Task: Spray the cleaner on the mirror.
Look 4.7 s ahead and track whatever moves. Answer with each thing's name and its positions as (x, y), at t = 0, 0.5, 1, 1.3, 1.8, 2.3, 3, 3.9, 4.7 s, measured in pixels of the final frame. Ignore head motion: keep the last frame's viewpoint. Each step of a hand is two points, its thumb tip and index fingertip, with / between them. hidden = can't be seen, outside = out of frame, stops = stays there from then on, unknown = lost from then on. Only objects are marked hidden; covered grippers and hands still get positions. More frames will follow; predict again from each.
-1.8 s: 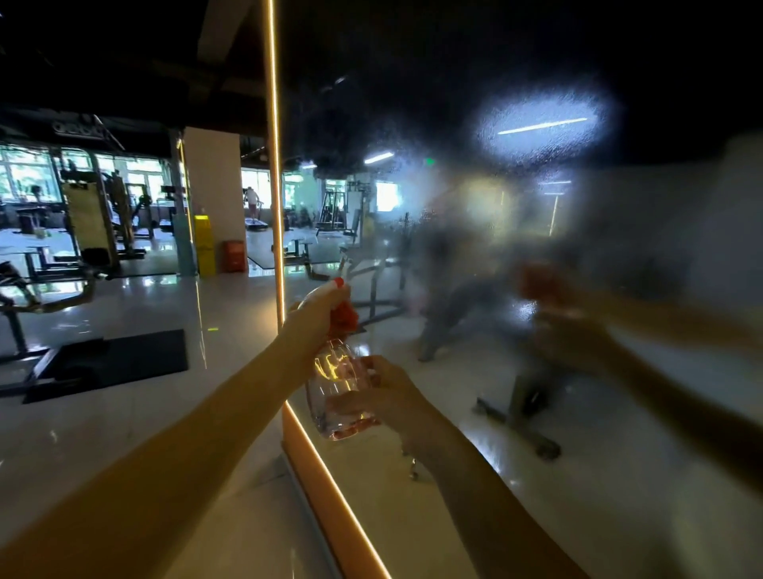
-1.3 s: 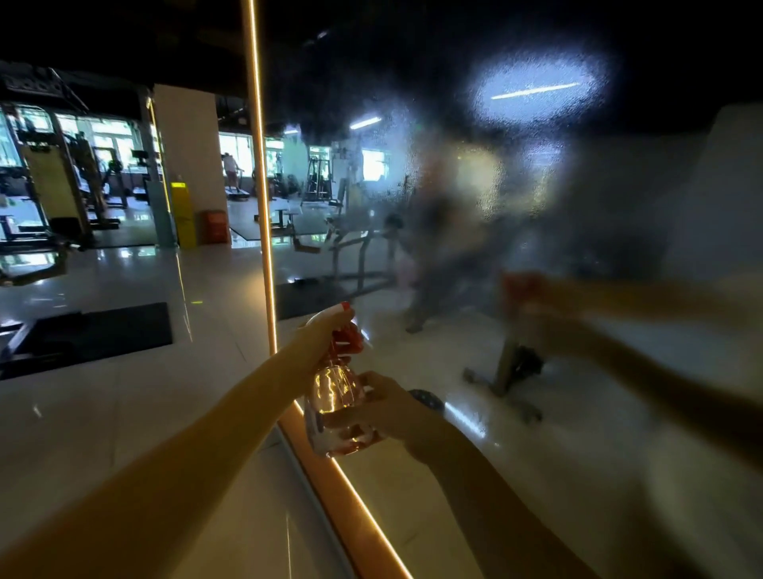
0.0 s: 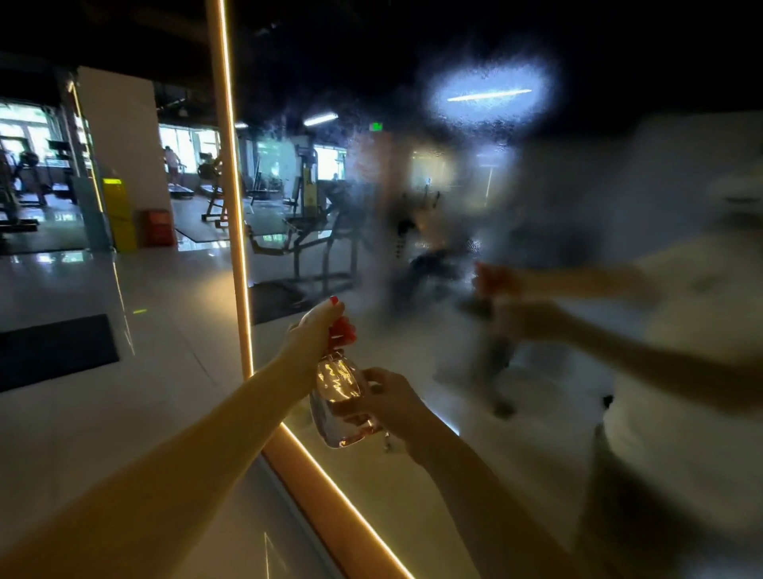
clear pink spray bottle with red trigger: (340, 384) (310, 323) (308, 259) (301, 250) (284, 277) (267, 302) (239, 310) (224, 248) (213, 265)
left hand: (343, 305)/(350, 321) (319, 249)/(325, 266) (317, 186)/(323, 207) (307, 183)/(312, 199) (284, 221)/(287, 229) (269, 255)/(274, 263) (245, 270)/(246, 272) (227, 207)/(229, 210) (216, 224)/(220, 232)
right hand: (330, 411)/(346, 379) (306, 345)/(314, 325) (299, 278)/(309, 259) (294, 264)/(304, 247) (280, 292)/(286, 279) (263, 315)/(270, 301) (229, 314)/(240, 307) (217, 255)/(229, 246) (203, 268)/(220, 262)

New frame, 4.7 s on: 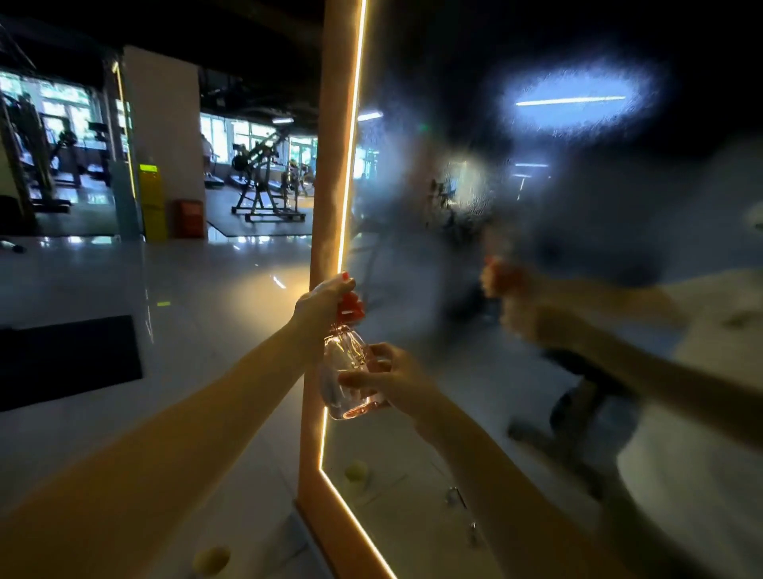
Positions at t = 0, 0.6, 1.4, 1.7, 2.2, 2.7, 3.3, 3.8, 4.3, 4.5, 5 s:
clear pink spray bottle with red trigger: (347, 358) (347, 474) (375, 573) outside outside outside outside outside outside outside outside
left hand: (353, 279)/(356, 291) (347, 390)/(351, 402) (359, 479)/(364, 486) (380, 517)/(384, 523) (409, 572)/outside outside outside outside outside outside outside
right hand: (339, 375)/(357, 350) (339, 501)/(356, 463) outside/(381, 557) outside outside outside outside outside outside outside outside

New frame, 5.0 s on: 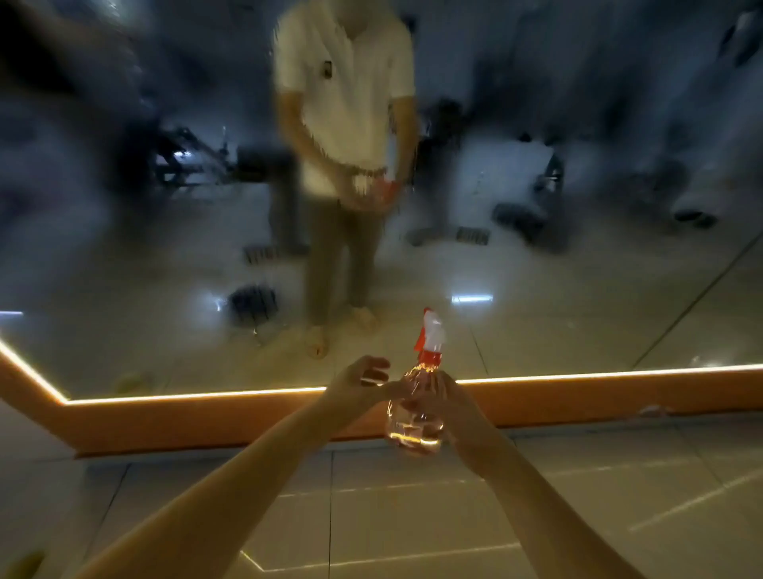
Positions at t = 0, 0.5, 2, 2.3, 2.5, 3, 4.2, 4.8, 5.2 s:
clear pink spray bottle with red trigger: (420, 394) (386, 364) (412, 389) (448, 386) (474, 381) (533, 394) (663, 407) (707, 392) (708, 378)
left hand: (411, 386)/(394, 369) (372, 423)/(366, 390) (387, 426)/(401, 396) (423, 399)/(425, 397) (457, 390)/(451, 391) (519, 390)/(509, 396) (661, 397)/(627, 418) (710, 378)/(673, 404) (713, 363)/(673, 393)
right hand: (414, 394)/(409, 393) (379, 314)/(405, 310) (440, 336)/(433, 342) (469, 328)/(461, 336) (494, 326)/(487, 331) (550, 339)/(544, 348) (663, 355)/(663, 357) (711, 350)/(709, 350) (707, 333)/(700, 332)

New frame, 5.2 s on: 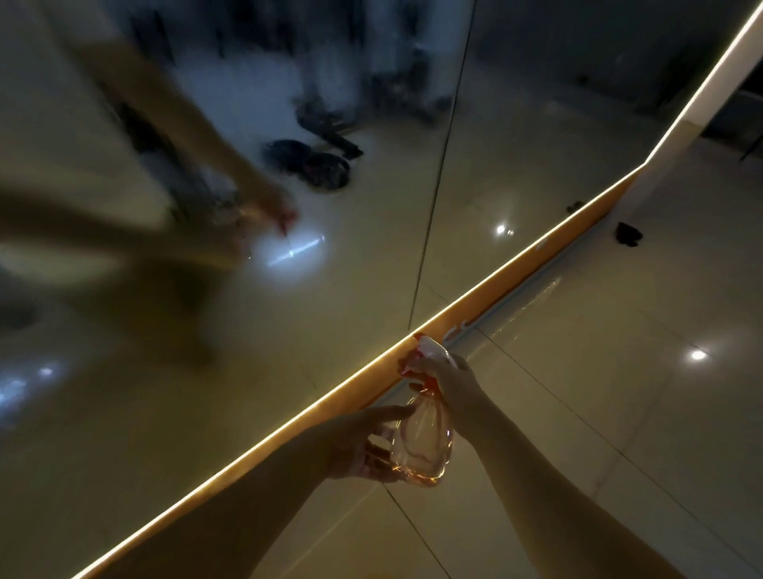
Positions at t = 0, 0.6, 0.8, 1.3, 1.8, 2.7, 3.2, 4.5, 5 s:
clear pink spray bottle with red trigger: (424, 425) (468, 376) (475, 359) (510, 335) (551, 311) (581, 304) (591, 260) (655, 217) (680, 213)
left hand: (419, 414)/(405, 441) (459, 369)/(451, 388) (474, 351)/(457, 370) (508, 322)/(489, 348) (549, 300)/(529, 329) (581, 292)/(554, 322) (589, 249)/(564, 279) (657, 207)/(633, 235) (682, 204)/(655, 232)
right hand: (409, 361)/(407, 352) (447, 305)/(450, 322) (461, 296)/(457, 311) (492, 275)/(495, 288) (535, 254)/(540, 268) (571, 246)/(565, 261) (581, 215)/(584, 226) (641, 177)/(644, 190) (672, 172)/(669, 182)

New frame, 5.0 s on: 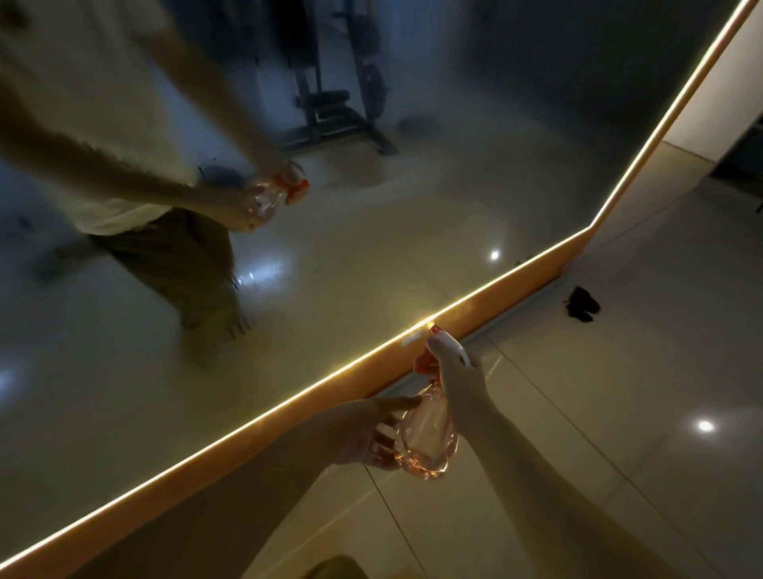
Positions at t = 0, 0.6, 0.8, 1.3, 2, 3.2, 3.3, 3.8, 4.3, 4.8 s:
clear pink spray bottle with red trigger: (429, 417) (464, 379) (477, 350) (494, 318) (537, 284) (634, 277) (639, 278) (655, 273) (656, 250) (670, 229)
left hand: (424, 405)/(408, 430) (460, 368)/(442, 393) (473, 338)/(456, 369) (493, 305)/(473, 333) (542, 271)/(516, 301) (639, 261)/(612, 294) (647, 263)/(616, 295) (656, 258)/(632, 289) (657, 236)/(635, 264) (680, 211)/(650, 246)
right hand: (430, 337)/(424, 355) (467, 312)/(461, 325) (475, 289)/(475, 307) (501, 262)/(495, 273) (535, 236)/(530, 245) (628, 226)/(616, 241) (638, 228)/(624, 243) (645, 225)/(635, 239) (644, 207)/(635, 222) (661, 189)/(652, 206)

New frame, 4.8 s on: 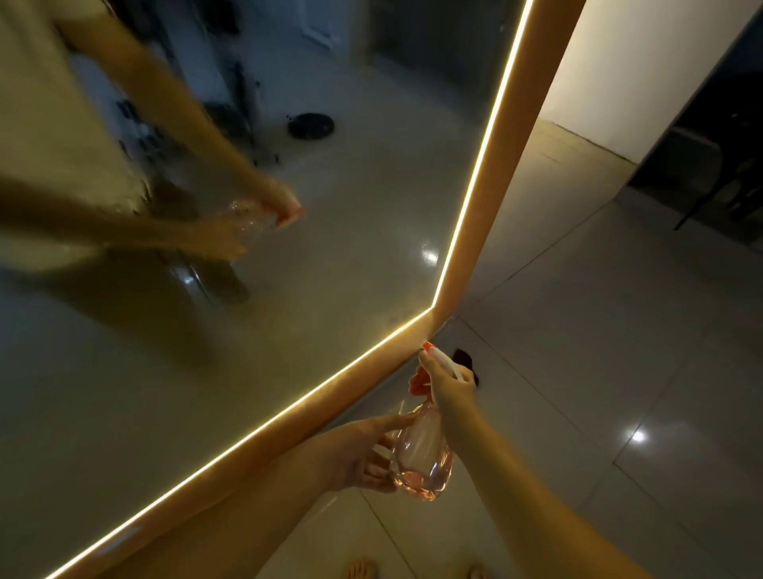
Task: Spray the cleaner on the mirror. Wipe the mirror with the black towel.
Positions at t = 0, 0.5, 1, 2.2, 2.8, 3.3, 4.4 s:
clear pink spray bottle with red trigger: (424, 435) (480, 404) (496, 402) (625, 352) (522, 384) (509, 392) (531, 389)
black towel: (472, 381) (472, 381) (472, 381) (472, 381) (472, 381) (452, 390) (522, 359)
left hand: (421, 422)/(404, 452) (471, 393)/(454, 423) (476, 397)/(458, 422) (600, 316)/(595, 325) (498, 364)/(499, 367) (461, 400)/(458, 389) (521, 347)/(522, 345)
right hand: (422, 348)/(423, 364) (458, 324)/(454, 340) (448, 332)/(442, 353) (596, 345)/(601, 353) (518, 379)/(518, 381) (506, 378)/(506, 379) (531, 343)/(525, 348)

